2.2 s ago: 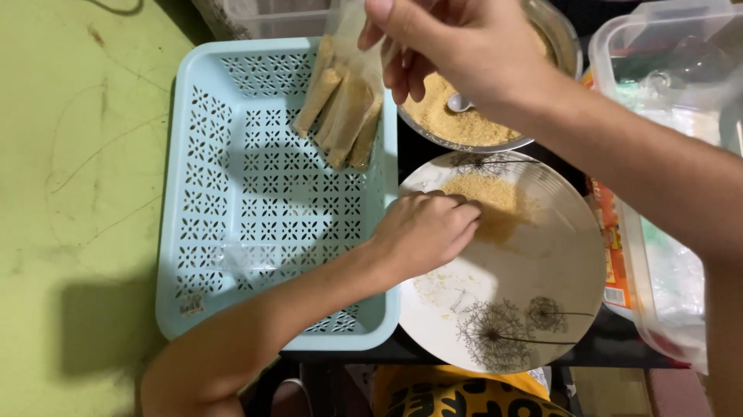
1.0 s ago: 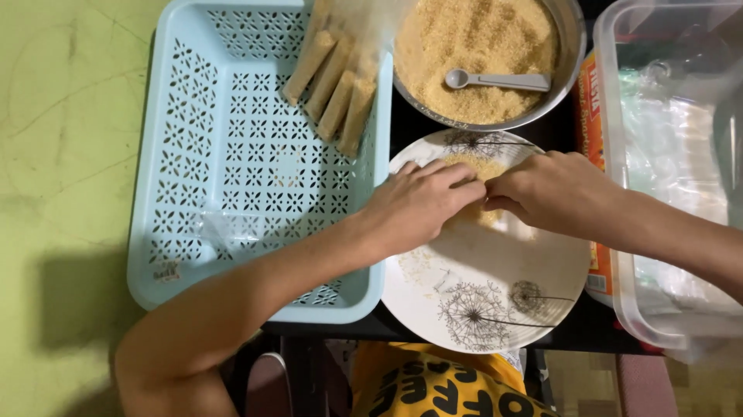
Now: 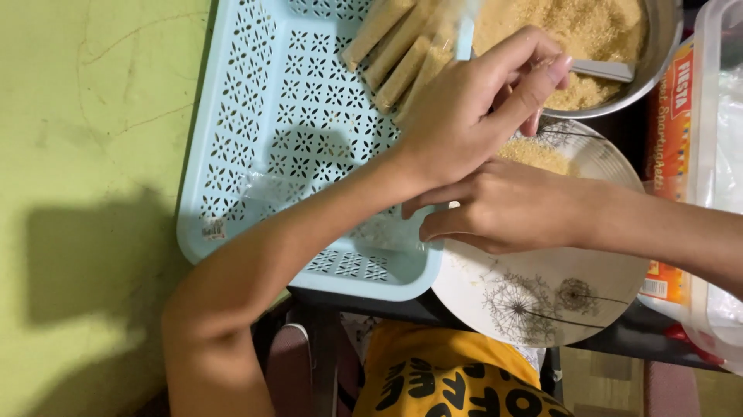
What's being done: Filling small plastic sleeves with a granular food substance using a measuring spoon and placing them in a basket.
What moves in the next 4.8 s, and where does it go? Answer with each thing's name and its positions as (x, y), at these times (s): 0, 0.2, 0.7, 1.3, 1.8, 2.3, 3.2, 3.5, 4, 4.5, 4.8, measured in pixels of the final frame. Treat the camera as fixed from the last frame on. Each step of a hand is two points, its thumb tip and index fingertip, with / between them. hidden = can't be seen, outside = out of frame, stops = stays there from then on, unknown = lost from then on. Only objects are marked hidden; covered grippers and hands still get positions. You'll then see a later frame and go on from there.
clear plastic sleeve: (395, 235) (412, 234) (591, 117) (589, 138) (555, 159) (558, 170) (559, 169) (559, 172) (561, 172) (555, 170) (553, 176)
left hand: (560, 78)/(561, 88) (555, 74)/(561, 93) (577, 168)/(586, 88) (574, 165)/(571, 91) (542, 175)/(553, 121) (551, 167)/(572, 123) (552, 172)/(573, 136) (548, 174)/(572, 142) (550, 176)/(575, 145) (539, 177)/(563, 132) (538, 189)/(561, 142)
right hand: (427, 239)/(423, 236) (437, 231)/(430, 227) (628, 67)/(629, 41) (589, 95)/(570, 92) (535, 149)/(529, 122) (566, 144)/(559, 143) (668, 224)/(617, 208) (595, 218)/(588, 205) (587, 220)/(600, 213) (568, 176)/(570, 159) (551, 192)/(574, 141)

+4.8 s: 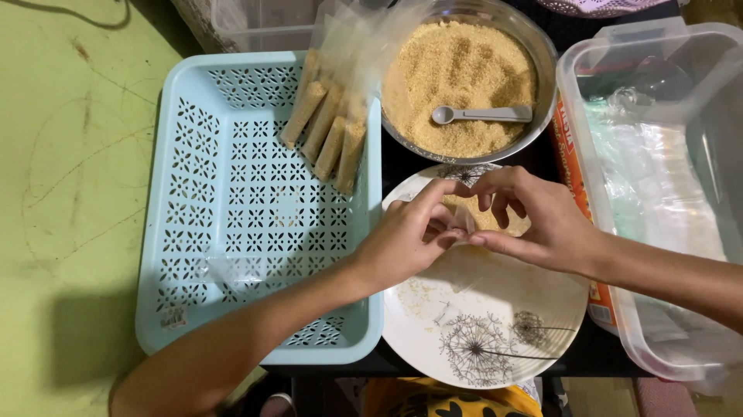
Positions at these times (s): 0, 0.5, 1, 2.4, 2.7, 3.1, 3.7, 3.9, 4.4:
gray measuring spoon: (482, 115) (482, 115) (482, 115) (482, 115) (465, 115) (462, 111) (475, 101) (460, 114) (478, 135)
left hand: (460, 235)/(469, 192) (456, 233)/(472, 196) (458, 228)/(470, 193) (461, 238)/(468, 227) (469, 247)/(472, 236) (464, 235)/(474, 221) (457, 226)/(470, 217) (453, 223)/(471, 220) (452, 221)/(467, 207)
right hand: (471, 236)/(480, 189) (480, 216)/(477, 197) (471, 222)/(467, 215) (487, 198)/(477, 195) (485, 123)/(482, 107) (482, 111)/(496, 107) (511, 90)/(519, 113) (487, 95)/(472, 106) (516, 106)/(494, 126)

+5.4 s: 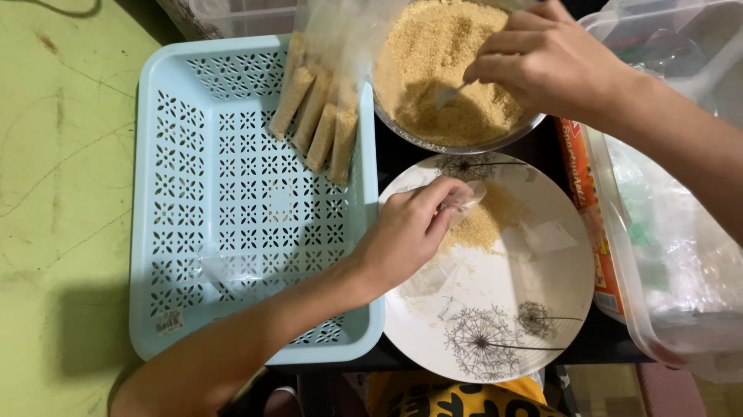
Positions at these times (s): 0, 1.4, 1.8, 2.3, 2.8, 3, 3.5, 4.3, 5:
gray measuring spoon: (455, 90) (515, 157) (510, 160) (506, 159) (472, 214) (463, 188) (467, 87) (513, 151) (494, 161)
clear plastic sleeve: (461, 205) (457, 206) (457, 203) (456, 202) (451, 241) (454, 210) stops
left hand: (453, 211)/(467, 194) (454, 212)/(466, 199) (447, 214)/(452, 207) (460, 216)/(465, 199) (458, 220)/(461, 208) (463, 215)/(466, 208) stops
right hand: (485, 80)/(470, 74) (527, 164)/(523, 148) (529, 158)/(526, 153) (521, 164)/(523, 145) (485, 206)/(466, 194) (485, 191)/(475, 179) (501, 69)/(482, 71) (532, 159)/(509, 139) (521, 149)/(506, 152)

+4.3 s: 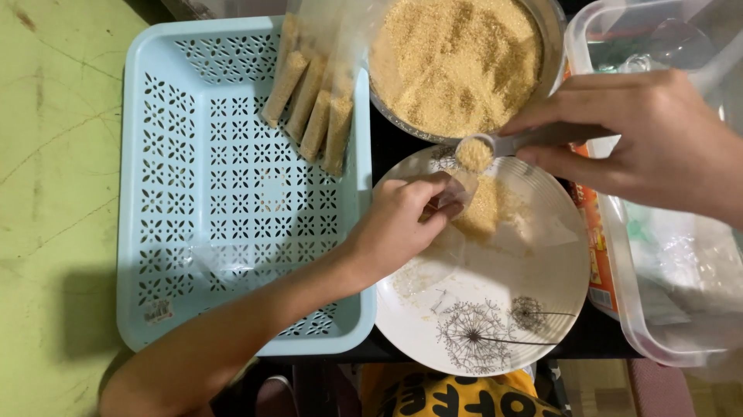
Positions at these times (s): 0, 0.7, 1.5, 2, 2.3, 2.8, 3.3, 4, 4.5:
gray measuring spoon: (511, 142) (491, 153) (490, 106) (468, 102) (484, 95) (518, 142) (510, 151) (461, 105) (488, 122)
left hand: (454, 209)/(461, 196) (459, 210)/(461, 201) (458, 212)/(456, 202) (464, 212)/(456, 208) (465, 212)/(459, 207) (461, 212)/(462, 198) (458, 213)/(461, 203) (467, 217)/(467, 206) (466, 217)/(469, 202)
right hand: (530, 152)/(507, 130) (519, 141)/(504, 144) (485, 135)/(482, 97) (466, 107)/(454, 97) (477, 105)/(482, 93) (529, 151)/(515, 130) (522, 147)/(514, 145) (474, 95)/(463, 98) (497, 131)/(486, 116)

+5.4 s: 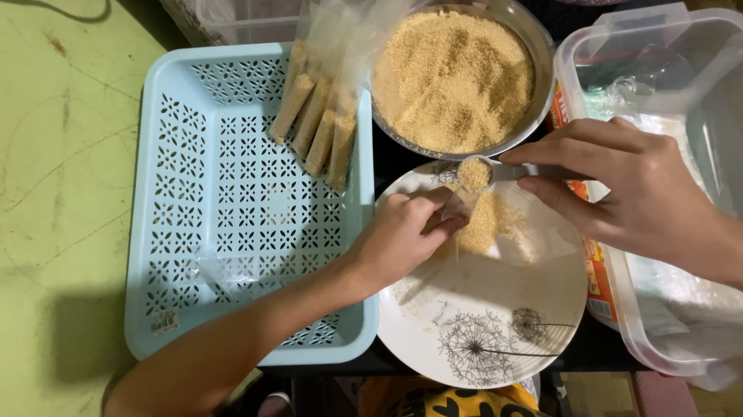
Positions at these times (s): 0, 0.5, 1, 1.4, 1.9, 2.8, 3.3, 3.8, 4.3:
gray measuring spoon: (509, 171) (501, 174) (490, 180) (489, 195) (497, 167) (472, 118) (511, 171) (504, 175) (487, 154)
left hand: (463, 222)/(464, 215) (464, 224)/(464, 216) (460, 227)/(462, 217) (464, 219)/(473, 197) (459, 230)/(467, 219) (465, 230)/(472, 212) (456, 231)/(461, 222) (459, 233)/(467, 218) (465, 231)/(465, 217)
right hand: (523, 183)/(508, 158) (518, 173)/(505, 162) (522, 164)/(509, 170) (503, 200)/(501, 181) (503, 178)/(488, 165) (479, 126)/(460, 115) (526, 177)/(513, 158) (524, 175)/(512, 163) (519, 151)/(507, 141)

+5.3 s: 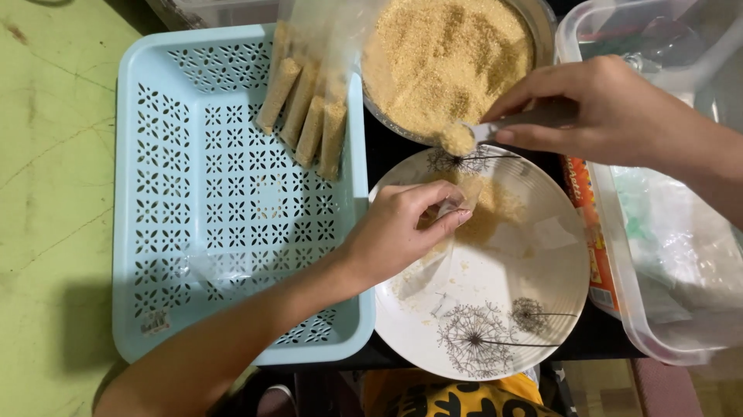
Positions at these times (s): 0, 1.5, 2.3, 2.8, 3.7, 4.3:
gray measuring spoon: (490, 131) (472, 197) (444, 98) (468, 109) (501, 160) (428, 85)
clear plastic sleeve: (454, 205) (436, 243) (453, 204) (454, 202) (453, 202) (452, 208)
right hand: (507, 143)/(488, 119) (483, 189)/(473, 189) (454, 96)/(444, 80) (472, 125)/(456, 102) (519, 147)/(516, 149) (441, 76)/(440, 72)

